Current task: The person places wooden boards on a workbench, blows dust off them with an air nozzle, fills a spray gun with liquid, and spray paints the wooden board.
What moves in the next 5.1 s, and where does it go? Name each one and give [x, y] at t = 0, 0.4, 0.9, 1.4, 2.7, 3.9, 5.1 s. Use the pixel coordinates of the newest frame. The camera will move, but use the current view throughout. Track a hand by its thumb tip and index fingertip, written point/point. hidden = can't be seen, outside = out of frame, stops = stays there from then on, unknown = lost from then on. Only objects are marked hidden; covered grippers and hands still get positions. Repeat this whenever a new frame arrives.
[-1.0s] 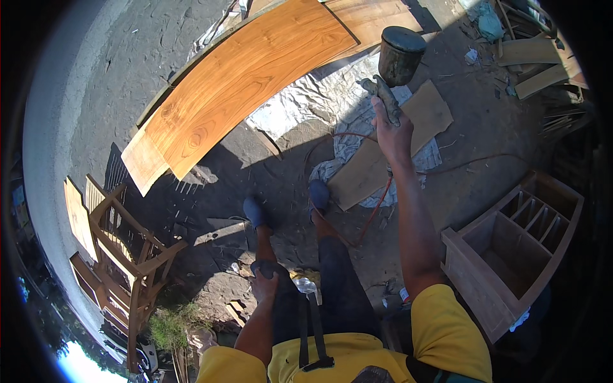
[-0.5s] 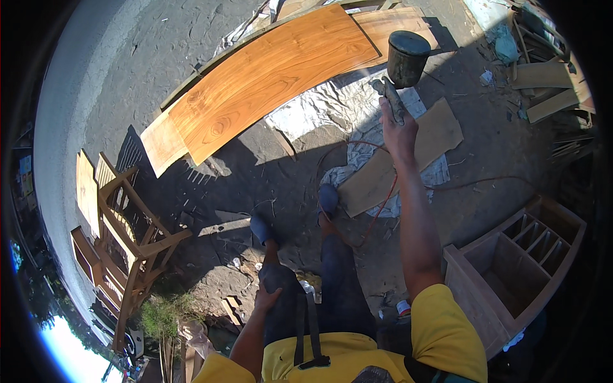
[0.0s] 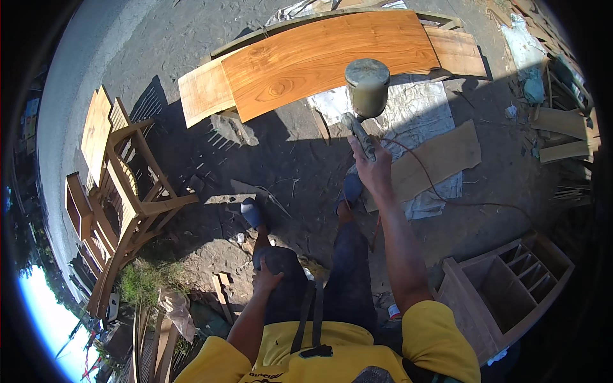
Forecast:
spray gun with paint cup: [363, 107] [288, 131] [253, 154] [226, 109] [236, 151] [260, 124] [282, 61]
red air hose: [426, 177] [362, 197] [322, 203] [266, 176] [271, 192] [336, 197] [391, 148]
left hand: [284, 275]/[260, 255] [240, 254]/[224, 235] [223, 269]/[209, 245] [198, 257]/[189, 241] [190, 252]/[185, 237] [204, 252]/[195, 237] [261, 234]/[250, 204]
right hand: [352, 140]/[356, 141] [269, 163]/[278, 163] [235, 180]/[244, 182] [208, 124]/[221, 127] [216, 163]/[224, 166] [244, 153]/[251, 150] [267, 92]/[271, 89]

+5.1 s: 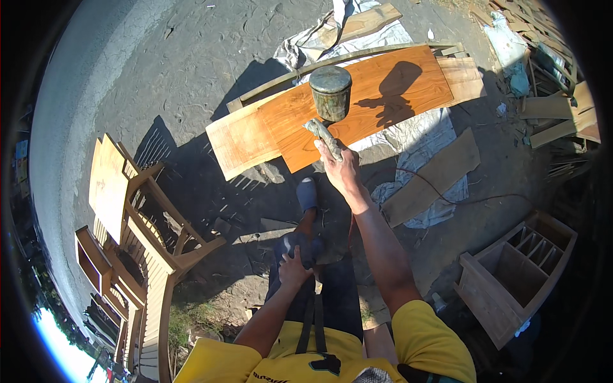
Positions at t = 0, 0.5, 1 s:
spray gun with paint cup: [329, 112] [423, 69] [471, 63]
red air hose: [436, 190] [450, 173] [455, 149]
left hand: [313, 270]/[296, 244] [313, 258]/[295, 233] [346, 238]/[317, 225]
right hand: [319, 146]/[320, 141] [405, 83]/[404, 87] [463, 71]/[456, 79]

